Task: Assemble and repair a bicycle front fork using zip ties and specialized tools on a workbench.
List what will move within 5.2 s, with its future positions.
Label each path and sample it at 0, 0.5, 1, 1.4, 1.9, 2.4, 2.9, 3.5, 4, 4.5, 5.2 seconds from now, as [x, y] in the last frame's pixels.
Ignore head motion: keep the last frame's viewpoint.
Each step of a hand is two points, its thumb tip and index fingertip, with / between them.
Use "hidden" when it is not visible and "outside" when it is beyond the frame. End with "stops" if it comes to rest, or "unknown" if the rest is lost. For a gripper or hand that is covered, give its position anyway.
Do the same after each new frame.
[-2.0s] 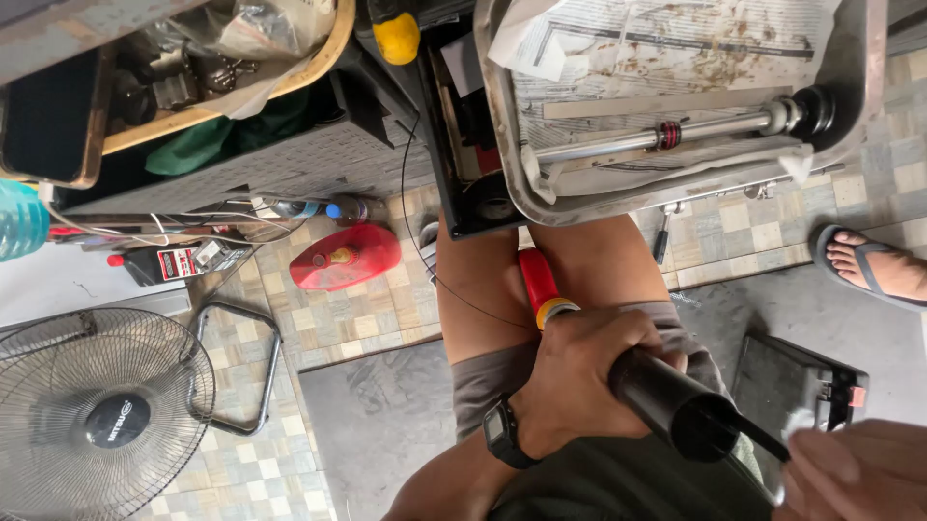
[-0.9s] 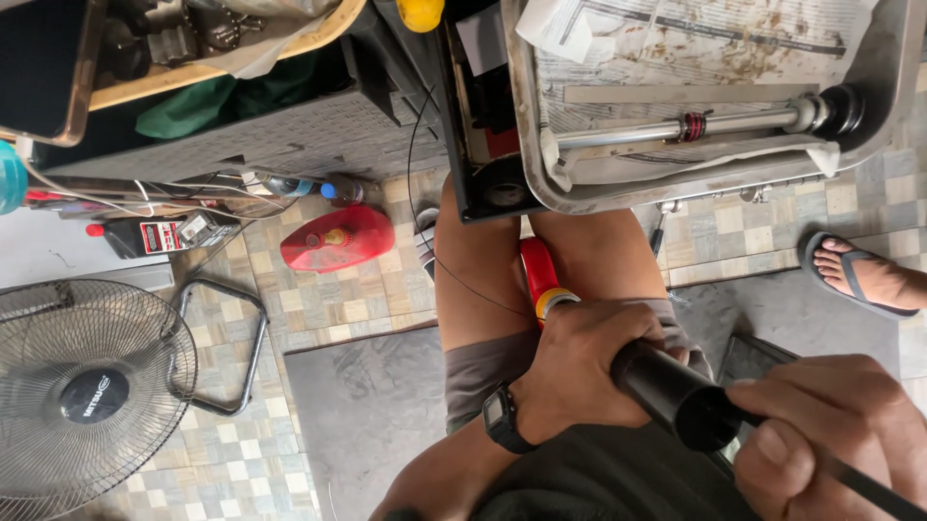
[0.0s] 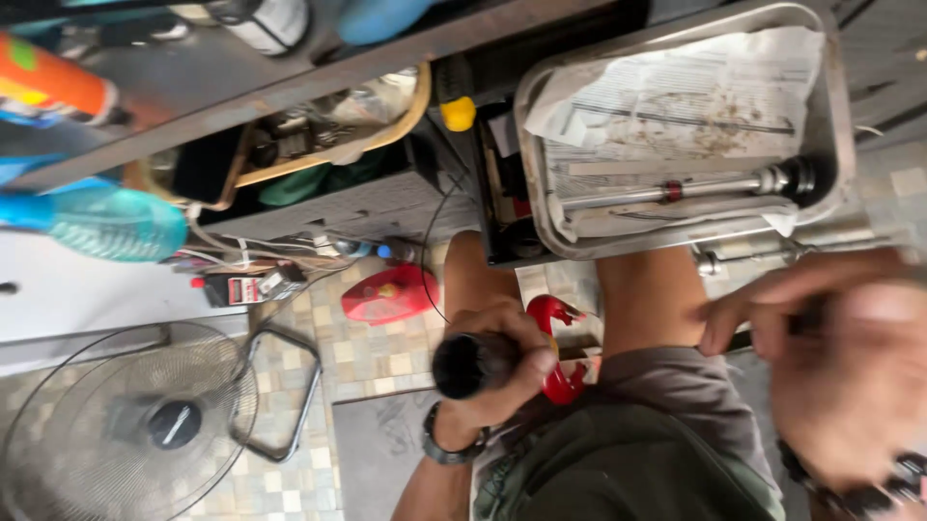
red bicycle fork with black steerer tube: [507, 359] [239, 498] [271, 398] [312, 399] [319, 397] [320, 393] [298, 383] [319, 374] [320, 386] [282, 437] [266, 470]
flat metal strip: [648, 380] [484, 328] [404, 314] [391, 330] [388, 334] [384, 332] [394, 309] [436, 319] [444, 325] [438, 264] [296, 324]
left hand: [556, 355]/[537, 353] outside outside outside outside outside/[49, 256] outside/[80, 176] outside outside outside unknown
right hand: [822, 317]/[736, 321] [515, 359]/[492, 323] [449, 347]/[448, 346] [441, 351]/[444, 366] [434, 356]/[441, 364] [419, 349]/[447, 338] [433, 330]/[466, 337] [404, 371]/[396, 294] [411, 373]/[413, 307] [464, 322]/[441, 306] [344, 354]/[334, 327]

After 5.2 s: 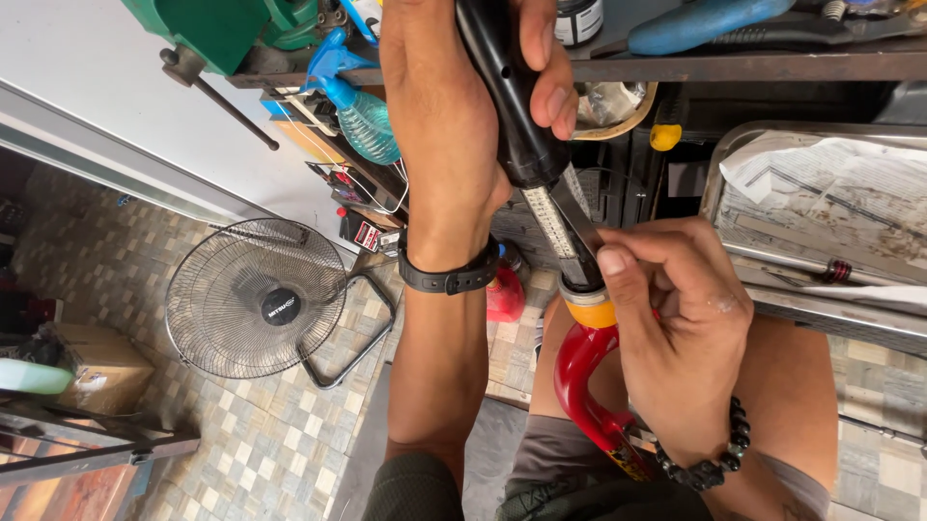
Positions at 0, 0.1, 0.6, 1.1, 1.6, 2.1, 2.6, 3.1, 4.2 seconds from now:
red bicycle fork with black steerer tube: [582, 278] [583, 279] [579, 278] [572, 276] [576, 276] [577, 277] [579, 280] [583, 281] [601, 279]
flat metal strip: [582, 224] [583, 221] [585, 215] [576, 213] [580, 213] [586, 229] [598, 256] [602, 258] [699, 265]
left hand: outside/[519, 37] outside/[521, 38] outside/[524, 48] outside/[528, 54] outside/[534, 56] outside/[529, 45] outside/[531, 55] outside/[535, 58] [531, 62]/[581, 74]
right hand: [605, 257]/[605, 238] [608, 250]/[606, 238] [598, 252]/[614, 254] [594, 244]/[602, 265] [594, 242]/[604, 264] [602, 256]/[611, 276] [617, 283]/[621, 296] [624, 285]/[626, 298] [623, 302]/[635, 252]

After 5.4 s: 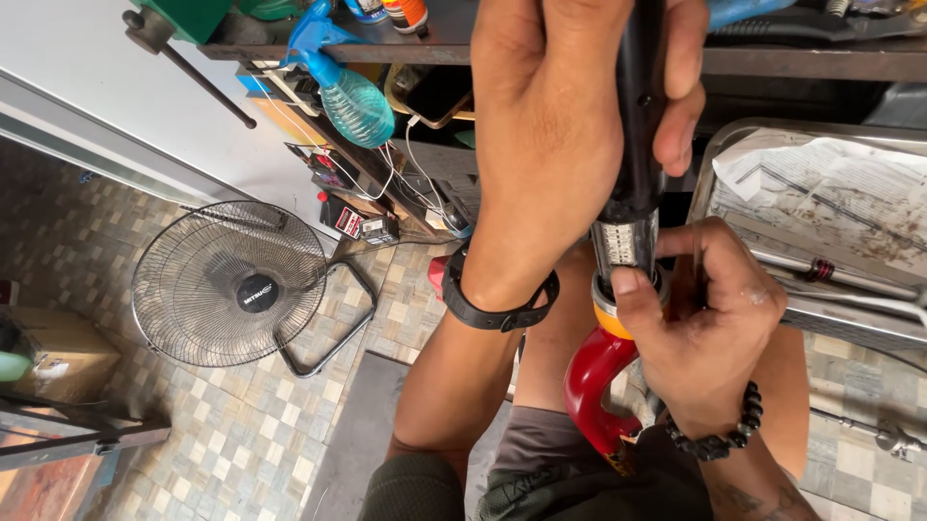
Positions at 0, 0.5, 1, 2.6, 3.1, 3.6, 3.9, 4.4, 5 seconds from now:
red bicycle fork with black steerer tube: [626, 260] [626, 266] [618, 285] [721, 303] [664, 293] [723, 297] [763, 300] [838, 306] [817, 325]
flat metal strip: hidden [668, 241] hidden [845, 360] [880, 304] [905, 264] stops
long black zip tie: hidden hidden hidden [679, 242] hidden hidden hidden [621, 240] [634, 293]
left hand: outside/[656, 49] outside/[639, 41] [588, 61]/[630, 56] [657, 280]/[629, 228] [684, 366]/[687, 311] unknown
right hand: [620, 264]/[654, 260] [615, 264]/[658, 273] [647, 271]/[661, 251] [729, 298]/[774, 247] outside outside unknown

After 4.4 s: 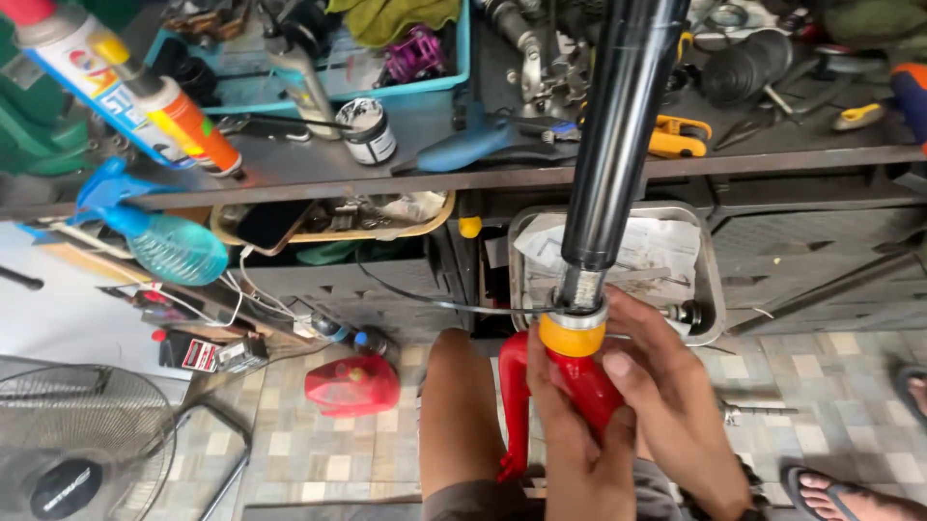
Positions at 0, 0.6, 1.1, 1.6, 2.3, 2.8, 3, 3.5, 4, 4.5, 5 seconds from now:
red bicycle fork with black steerer tube: [579, 304] [580, 321] [585, 321] [591, 322] [583, 329] [585, 319] [554, 306] [554, 330] [542, 341] [515, 352] [517, 347]
long black zip tie: [435, 301] [464, 339] [465, 340] [480, 338] [488, 346] [454, 381] [459, 340] [423, 444] [394, 423] [420, 433] [345, 471]
left hand: [625, 419]/[538, 326] [642, 429]/[544, 344] [643, 427]/[555, 345] [645, 432]/[556, 347] [673, 449]/[579, 366] [604, 453]/[531, 370] [483, 354]/[489, 331] [491, 345]/[477, 320] [481, 349]/[466, 330] [456, 354]/[437, 341] [457, 347]/[444, 335]
right hand: [614, 361]/[608, 296] [607, 326]/[602, 294] [606, 319]/[609, 295] [620, 297]/[616, 272] [575, 364]/[625, 293] [587, 384]/[572, 344] [563, 398]/[561, 326] [563, 440]/[561, 345] [544, 453]/[546, 344] [524, 461]/[516, 354] [524, 461]/[517, 357]

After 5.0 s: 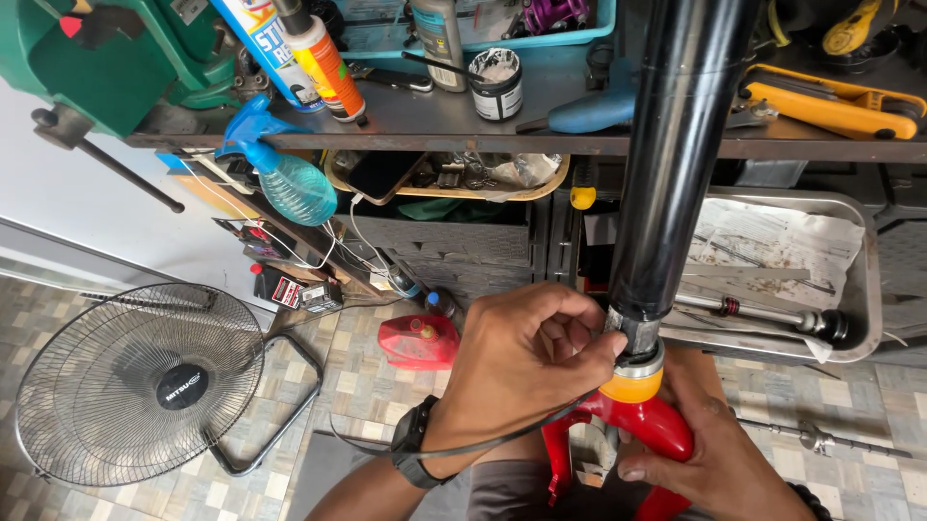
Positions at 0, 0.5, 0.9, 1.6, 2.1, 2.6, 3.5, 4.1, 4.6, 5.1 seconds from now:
red bicycle fork with black steerer tube: [634, 347] [646, 340] [650, 336] [644, 337] [638, 343] [638, 354] [640, 355] [628, 347] [618, 361] [624, 371]
long black zip tie: [478, 446] [493, 402] [512, 406] [492, 394] [495, 425] [490, 435] [504, 420] [417, 430] [342, 443] [313, 433]
left hand: [617, 345]/[599, 329] [623, 341]/[612, 307] [609, 341]/[607, 317] [606, 343]/[601, 306] [618, 347]/[599, 325] [616, 351]/[600, 333] [623, 334]/[606, 318] [616, 313]/[677, 282] [629, 306]/[649, 273] [661, 310]/[683, 292]
right hand: [625, 468]/[631, 357] [631, 462]/[639, 349] [633, 456]/[638, 353] [629, 456]/[634, 357] [625, 462]/[628, 361] [621, 470]/[628, 367] [621, 470]/[624, 370] [616, 461]/[617, 358] [605, 479]/[607, 389] [607, 483]/[608, 387]

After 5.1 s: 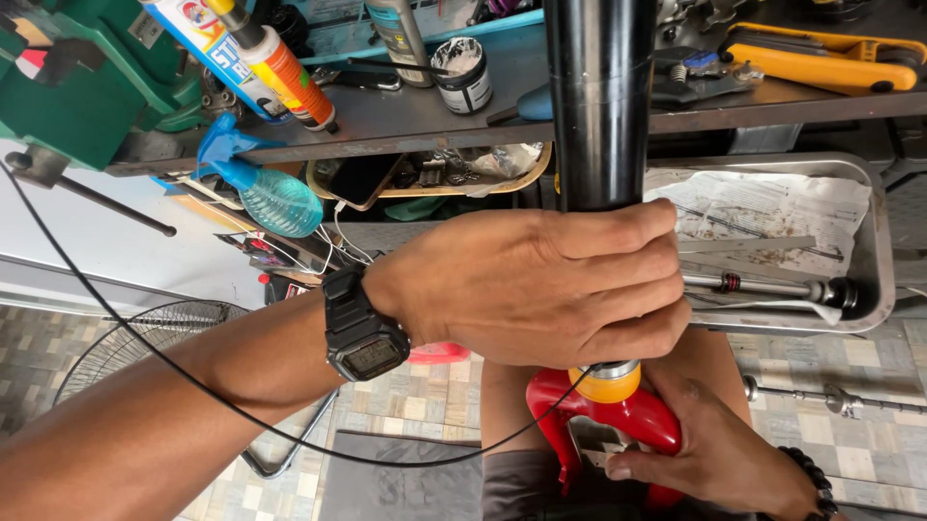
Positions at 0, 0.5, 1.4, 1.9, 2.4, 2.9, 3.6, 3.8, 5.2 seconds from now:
red bicycle fork with black steerer tube: [608, 355] [608, 355] [601, 368] [599, 362] [540, 395] [584, 391] [606, 406] [600, 397] hidden
long black zip tie: [297, 440] [287, 474] [456, 442] [472, 437] [509, 472] [508, 498] outside outside [667, 414]
left hand: [623, 292]/[641, 273] [651, 313]/[704, 275] [666, 153]/[647, 161] [639, 269]/[641, 232] [586, 456]/[576, 389] [616, 417]/[614, 403] [619, 399]/[601, 390] [623, 399]/[603, 389] unknown
right hand: [609, 468]/[607, 370] [605, 467]/[602, 365] [601, 486]/[590, 358] [607, 481]/[622, 373] [632, 450]/[624, 343] [701, 379]/[711, 352] outside outside [776, 472]/[758, 429]

